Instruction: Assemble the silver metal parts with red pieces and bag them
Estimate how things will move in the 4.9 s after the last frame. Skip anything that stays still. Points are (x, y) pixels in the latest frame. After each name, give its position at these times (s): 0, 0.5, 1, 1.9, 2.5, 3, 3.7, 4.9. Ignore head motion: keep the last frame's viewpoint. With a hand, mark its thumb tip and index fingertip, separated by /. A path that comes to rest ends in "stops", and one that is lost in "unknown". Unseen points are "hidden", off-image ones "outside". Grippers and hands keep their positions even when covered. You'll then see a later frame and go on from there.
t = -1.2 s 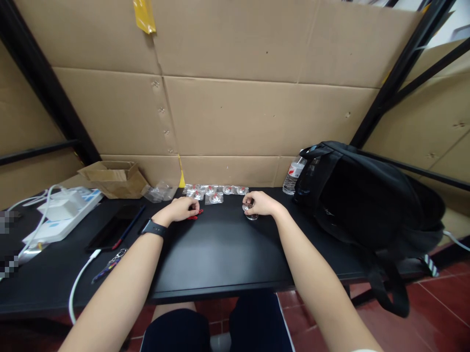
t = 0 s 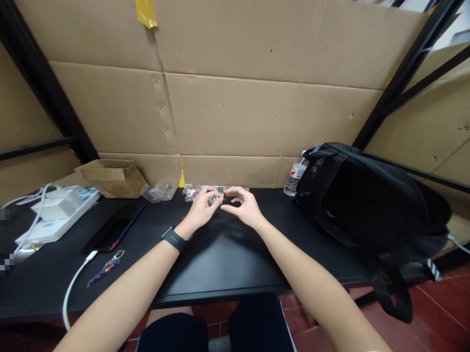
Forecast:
silver metal disc: (224, 199) (224, 199) (225, 199) (234, 213) stops
silver metal disc: hidden hidden hidden hidden (251, 212) (224, 202) (225, 200) (218, 213)
small red piece: (221, 198) (222, 198) (224, 198) (236, 209) (236, 209) hidden hidden (237, 208)
small red piece: hidden hidden hidden (200, 212) (213, 204) (220, 201) (222, 199) (218, 210)
left hand: (222, 198)/(223, 200) (221, 200)/(222, 199) (221, 199)/(223, 198) (197, 212)/(201, 211) (214, 205)/(212, 206) (222, 201)/(223, 201) (221, 198)/(222, 199) (220, 210)/(221, 213)
right hand: (223, 208)/(226, 194) (222, 208)/(227, 196) (226, 203)/(227, 205) (245, 220)/(240, 204) (253, 219)/(247, 208) (224, 210)/(223, 195) (222, 205)/(228, 200) (235, 211)/(234, 206)

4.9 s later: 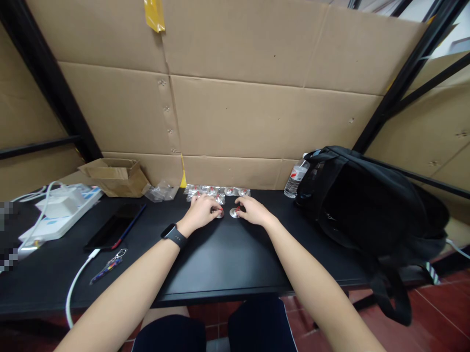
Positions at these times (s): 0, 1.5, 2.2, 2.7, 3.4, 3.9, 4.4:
silver metal disc: (235, 212) (227, 202) (231, 196) (233, 196) (248, 192) (248, 195) (241, 214)
silver metal disc: (220, 213) (224, 202) (230, 196) (232, 196) (247, 192) (247, 195) (241, 214)
small clear plastic bag: hidden hidden hidden (157, 186) (237, 217) (237, 215) (230, 212)
left hand: (221, 211)/(222, 213) (224, 204)/(225, 204) (177, 196)/(174, 192) (163, 183)/(163, 185) (225, 220)/(226, 222) (229, 233)/(237, 231) (224, 232)/(234, 225)
right hand: (236, 212)/(235, 206) (228, 202)/(226, 194) (235, 196)/(234, 188) (235, 196)/(235, 188) (242, 198)/(242, 187) (243, 202)/(242, 192) (240, 226)/(241, 220)

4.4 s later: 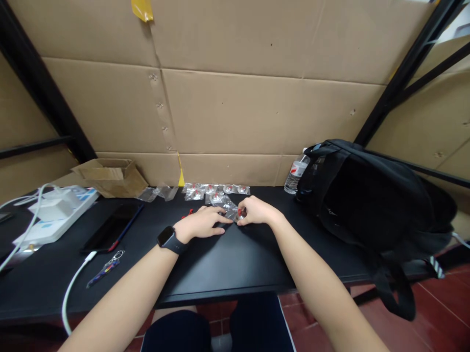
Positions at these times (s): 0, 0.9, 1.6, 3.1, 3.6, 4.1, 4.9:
silver metal disc: (241, 212) (233, 207) (232, 213) hidden (226, 209) (226, 210) hidden
silver metal disc: (240, 212) (232, 207) (231, 213) hidden (226, 209) (226, 210) hidden
left hand: (223, 231)/(234, 223) (216, 232)/(232, 229) (222, 218)/(223, 215) (218, 210)/(220, 208) (219, 209)/(220, 205) (218, 211)/(220, 202) (197, 202)/(200, 201)
right hand: (240, 224)/(241, 218) (231, 214)/(230, 205) (238, 215)/(234, 210) (231, 208)/(228, 208) (234, 212)/(228, 203) (235, 211)/(229, 201) (236, 206)/(233, 204)

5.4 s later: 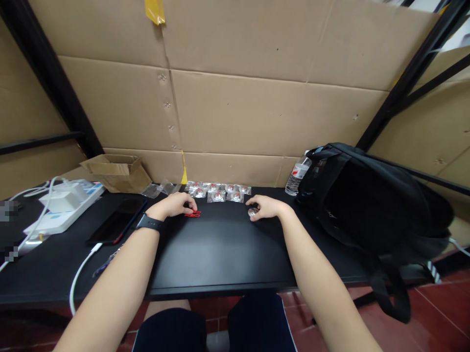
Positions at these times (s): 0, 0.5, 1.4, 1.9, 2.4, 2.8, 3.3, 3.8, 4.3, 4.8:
silver metal disc: (253, 211) (251, 209) (227, 199) (225, 199) (223, 204) (228, 213) (228, 220) stops
silver metal disc: hidden hidden hidden hidden hidden hidden (254, 213) (250, 209) (228, 200) (228, 197)
small red piece: (197, 211) (209, 204) (223, 200) (223, 199) (223, 203) (228, 210) (229, 217) stops
small red piece: hidden hidden hidden hidden hidden hidden (199, 211) (210, 202) (224, 200) (225, 197)
left hand: (193, 212)/(196, 211) (208, 205)/(207, 204) (224, 201)/(224, 201) (222, 201)/(225, 201) (225, 205)/(224, 207) (227, 212)/(229, 208) (198, 210)/(198, 209) (209, 202)/(208, 203) (228, 201)/(230, 200) (227, 199)/(228, 198)
right hand: (251, 218)/(245, 205) (254, 216)/(248, 206) (228, 208)/(227, 195) (224, 208)/(226, 198) (227, 205)/(226, 206) (229, 206)/(229, 208) (253, 221)/(247, 207) (254, 217)/(250, 208) (229, 210)/(227, 195) (228, 207)/(227, 192)

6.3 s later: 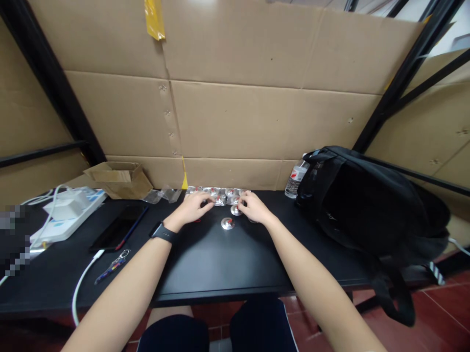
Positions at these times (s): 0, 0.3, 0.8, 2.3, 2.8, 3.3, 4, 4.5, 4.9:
silver metal disc: (227, 224) (228, 223) (221, 223) (225, 200) (233, 201) (241, 199) (240, 204) (244, 217) (241, 217)
silver metal disc: (236, 210) (239, 213) (240, 214) (228, 200) (235, 201) (243, 199) (242, 204) (245, 217) (241, 217)
small clear plastic bag: hidden hidden hidden (169, 196) (175, 194) (197, 195) (230, 214) stops
small red piece: (229, 221) (230, 221) (221, 220) (219, 200) hidden hidden hidden hidden hidden
left hand: (216, 205)/(217, 203) (229, 224)/(235, 216) (221, 217)/(220, 222) (224, 200)/(224, 203) (184, 197)/(174, 194) (200, 196)/(200, 196) (228, 224)/(230, 225) (226, 229)/(235, 229) (223, 232)/(235, 230)
right hand: (238, 205)/(239, 208) (242, 208)/(239, 207) (243, 212)/(242, 213) (227, 211)/(225, 192) (230, 211)/(229, 194) (238, 209)/(236, 195) (240, 214)/(238, 204) (244, 232)/(244, 223) (239, 230)/(241, 223)

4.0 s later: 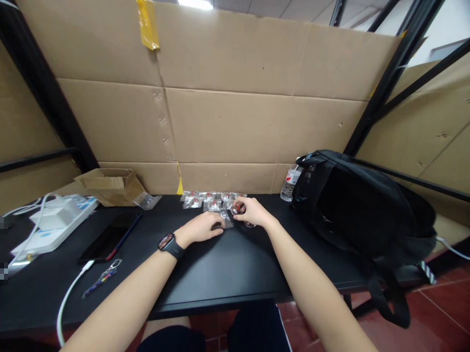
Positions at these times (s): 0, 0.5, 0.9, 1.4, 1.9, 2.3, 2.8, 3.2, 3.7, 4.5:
silver metal disc: (236, 208) (241, 222) (237, 221) (234, 222) (233, 218) (227, 219) (227, 222) (222, 210) hidden hidden
silver metal disc: (238, 208) (241, 222) (237, 221) (235, 222) (233, 218) (228, 219) (227, 222) (222, 210) hidden hidden
small clear plastic bag: (225, 219) (227, 219) (225, 219) (224, 220) (224, 220) (225, 224) (227, 223) (222, 210) (225, 216) (237, 203)
left hand: (224, 229)/(226, 230) (222, 235)/(231, 234) (219, 237)/(231, 235) (215, 237)/(232, 235) (215, 237)/(232, 235) (212, 233)/(228, 237) (218, 224)/(220, 221) (212, 213)/(211, 204) (220, 217)/(220, 215) (204, 207)/(206, 205)
right hand: (236, 219)/(234, 208) (241, 236)/(240, 228) (235, 234)/(237, 228) (234, 235)/(236, 228) (232, 228)/(231, 217) (227, 218)/(226, 210) (233, 225)/(230, 219) (230, 214)/(232, 208) (230, 222)/(227, 216) (240, 205)/(240, 203)

